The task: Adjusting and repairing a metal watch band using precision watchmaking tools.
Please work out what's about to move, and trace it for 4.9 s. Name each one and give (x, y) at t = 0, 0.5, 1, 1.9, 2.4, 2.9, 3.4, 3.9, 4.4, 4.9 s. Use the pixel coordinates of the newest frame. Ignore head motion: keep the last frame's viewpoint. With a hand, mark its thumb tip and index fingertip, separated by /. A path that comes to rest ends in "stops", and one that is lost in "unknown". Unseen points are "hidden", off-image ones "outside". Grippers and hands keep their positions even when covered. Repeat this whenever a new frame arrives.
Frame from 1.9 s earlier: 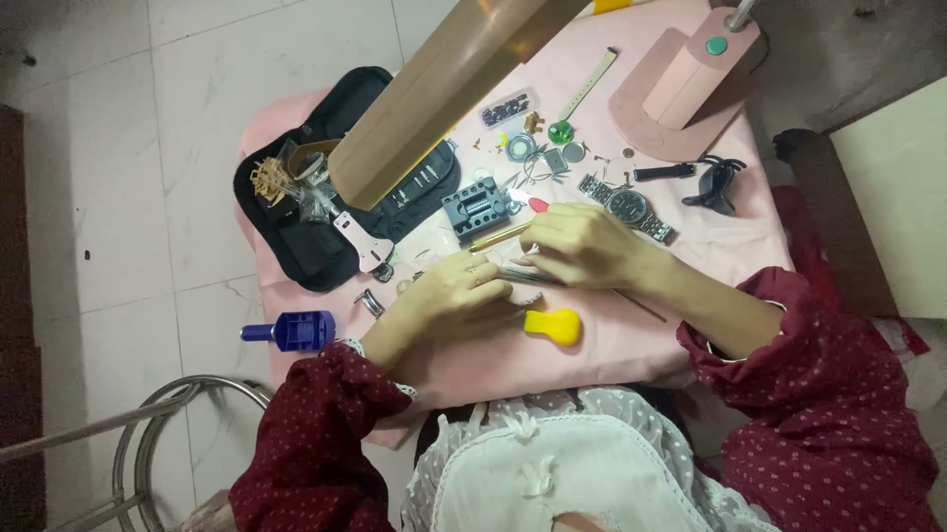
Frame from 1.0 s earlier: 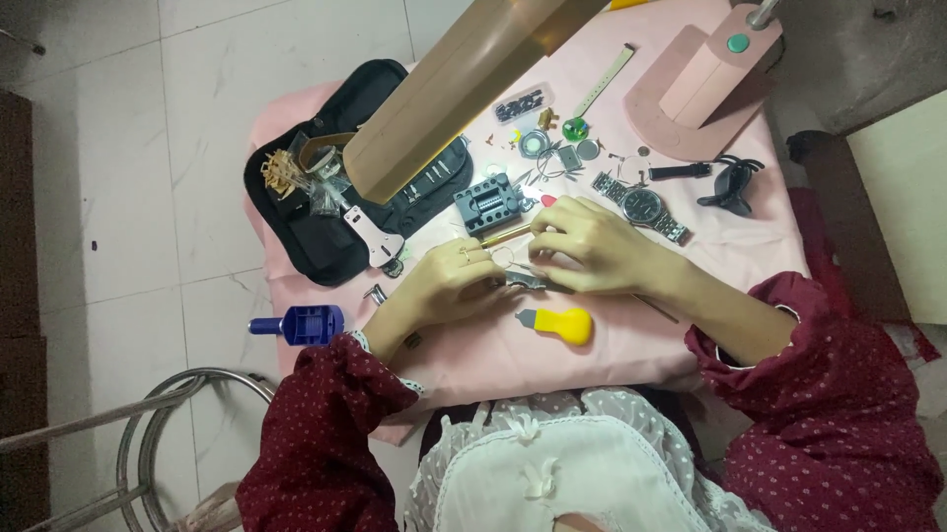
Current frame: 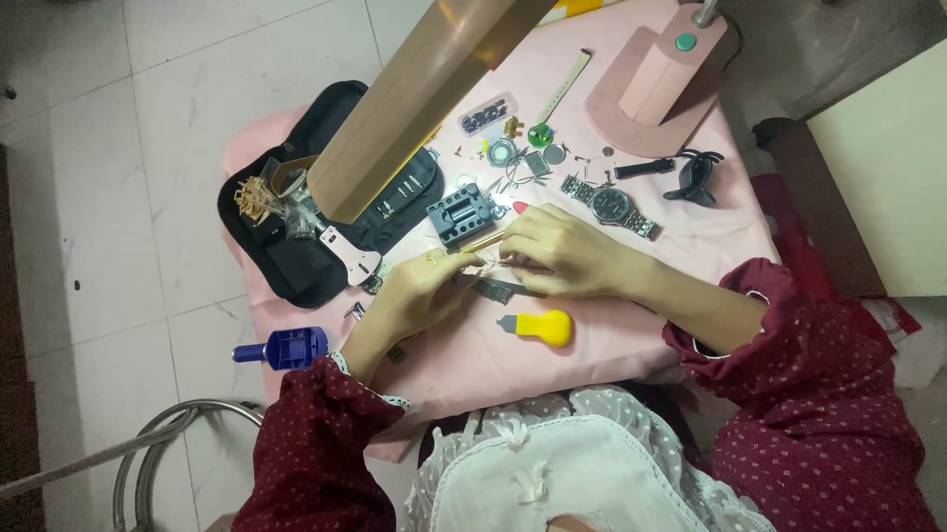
left hand: (473, 280)/(484, 261) (473, 289)/(487, 268) (465, 284)/(473, 262) (472, 300)/(474, 279) (489, 305)/(473, 283) (491, 306)/(474, 288) (495, 308)/(476, 290) (495, 309)/(474, 292) (493, 308)/(473, 293) (489, 300)/(479, 279)
right hand: (514, 268)/(507, 255) (509, 263)/(510, 254) (509, 268)/(512, 255) (514, 241)/(509, 229) (524, 247)/(523, 237) (552, 277)/(554, 263) (542, 261)/(544, 251) (543, 262)/(547, 252) (541, 259)/(543, 250) (545, 241)/(534, 238)

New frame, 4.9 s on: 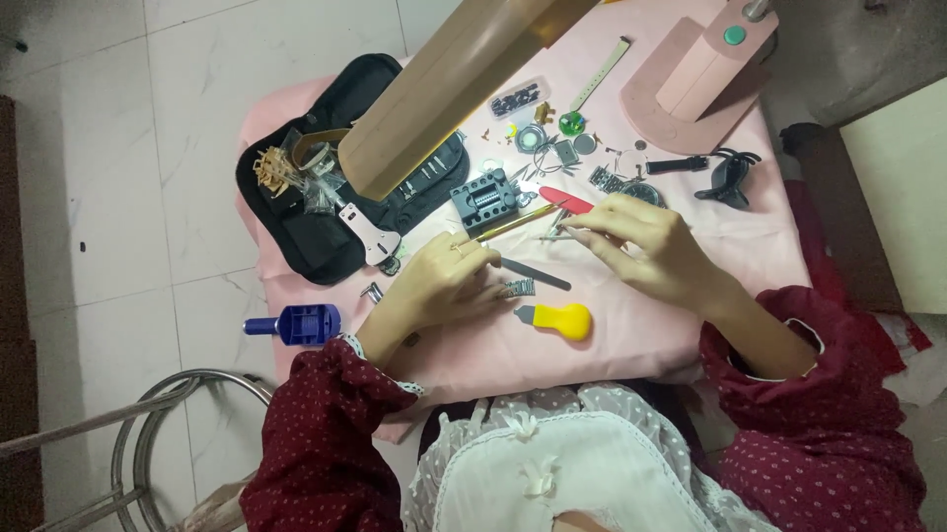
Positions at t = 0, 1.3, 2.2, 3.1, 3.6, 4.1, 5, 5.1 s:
small watchmaker's hammer: (611, 260) (611, 260) (611, 260) (611, 260) (608, 255) (601, 254) (552, 279) (551, 281)
thin metal pin punch: (553, 238) (497, 289) (501, 282) (502, 283) (501, 283) (500, 285) hidden hidden
left hand: (510, 288)/(502, 266) (516, 290)/(520, 287) stops
right hand: (576, 232)/(566, 228) (499, 297)/(502, 283) (543, 274)/(543, 262) (581, 276)/(570, 248) (622, 261)/(617, 248) (636, 265)/(623, 247) (577, 271)/(580, 278) (581, 269)/(593, 284)

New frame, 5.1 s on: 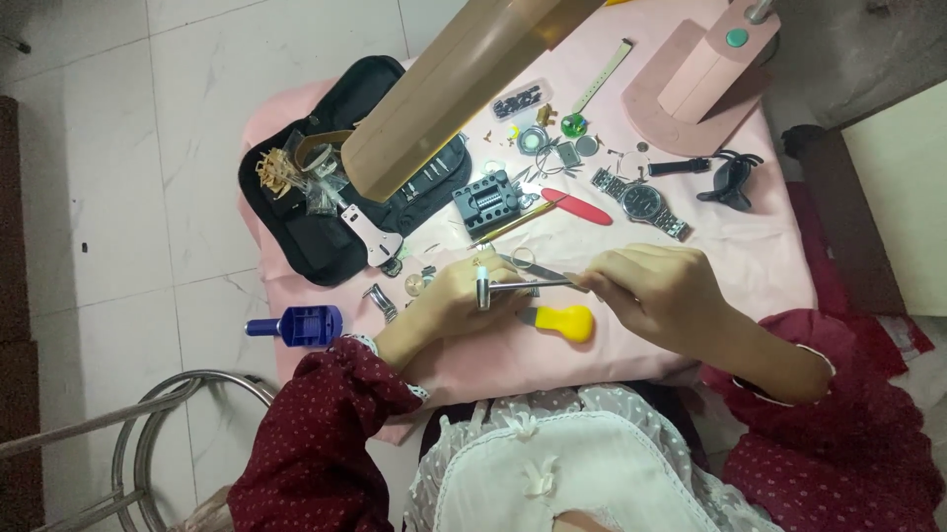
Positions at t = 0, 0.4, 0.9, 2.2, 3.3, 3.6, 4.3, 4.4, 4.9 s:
small watchmaker's hammer: (555, 284) (554, 283) (553, 277) (547, 300) (559, 313) (562, 311) (567, 310) (565, 330) (563, 311)
right hand: (585, 272)/(596, 287) (571, 285)/(586, 287) (583, 276)/(592, 291) (600, 293)/(545, 291) (606, 308)/(556, 304) (619, 306)/(564, 303) (630, 304)/(571, 305) (630, 317)/(572, 322) (621, 305)/(570, 308)

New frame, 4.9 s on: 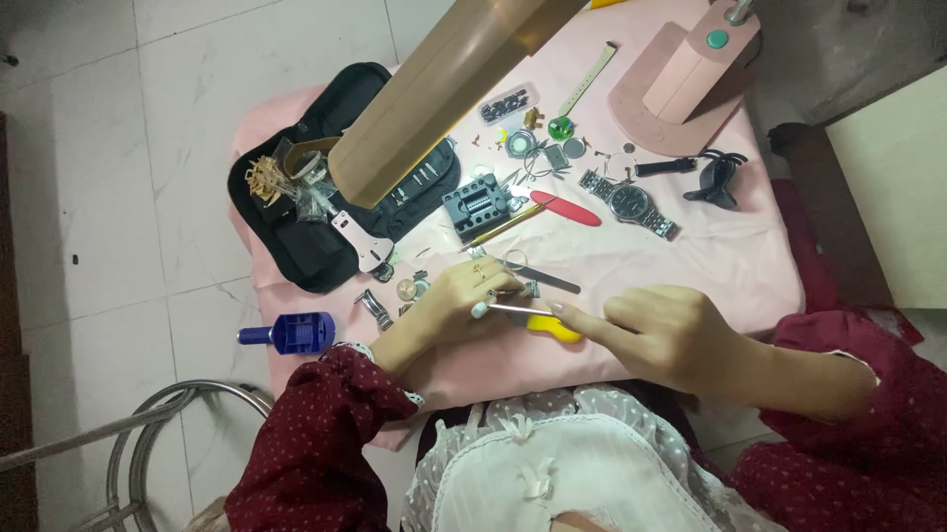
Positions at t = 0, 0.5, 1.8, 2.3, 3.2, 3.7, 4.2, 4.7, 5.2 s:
small watchmaker's hammer: (550, 313) (599, 255) (621, 259) (607, 266) stops
thin metal pin punch: hidden (504, 291) (503, 288) (502, 290) (508, 306) (520, 337) (546, 330) (554, 307) (553, 296)
left hand: (516, 303)/(520, 289) (518, 293)/(522, 288) (518, 288)/(523, 286) (517, 293)/(521, 291) (524, 303)/(521, 298) (535, 316)/(522, 314) (543, 320)/(534, 308) (542, 308)/(529, 280) (531, 306)/(532, 273)
right hand: (607, 305)/(557, 310) (621, 269)/(602, 251) (629, 266)/(614, 256) (620, 271)/(604, 263) (617, 276)/(600, 265) (615, 275)/(598, 264) (551, 371)/(553, 330) (559, 314)/(563, 314) (558, 307)/(561, 304)

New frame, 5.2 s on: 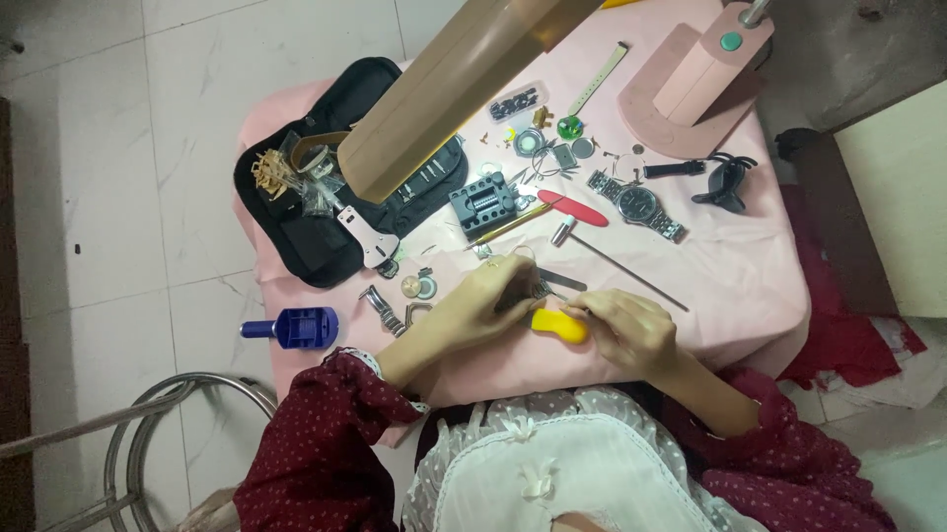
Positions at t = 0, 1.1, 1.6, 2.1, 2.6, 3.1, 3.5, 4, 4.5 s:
left hand: (537, 307)/(540, 274) (524, 290)/(531, 260) (534, 291)/(537, 276) stops
right hand: (566, 309)/(569, 306) (581, 306)/(581, 304) (578, 299)/(578, 299) (553, 281)/(553, 281) (551, 276)/(551, 278) (578, 298)/(573, 298) (586, 294)/(582, 296) (553, 274)/(549, 283) (567, 295)/(566, 285)

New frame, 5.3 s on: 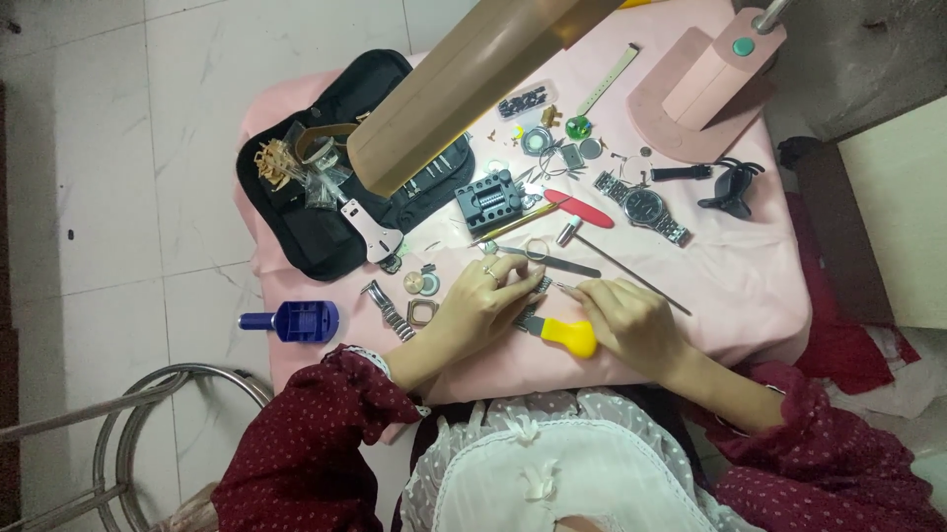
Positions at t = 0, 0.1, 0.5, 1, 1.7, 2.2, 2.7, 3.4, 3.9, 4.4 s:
right hand: (574, 296)/(578, 295) (572, 296)/(577, 297) (577, 292)/(579, 293) (577, 299)/(585, 294) (573, 296)/(579, 299) (569, 286)/(583, 295) (563, 290)/(557, 282) (563, 283)/(563, 291) (565, 291)/(573, 290) (574, 276)/(549, 252)

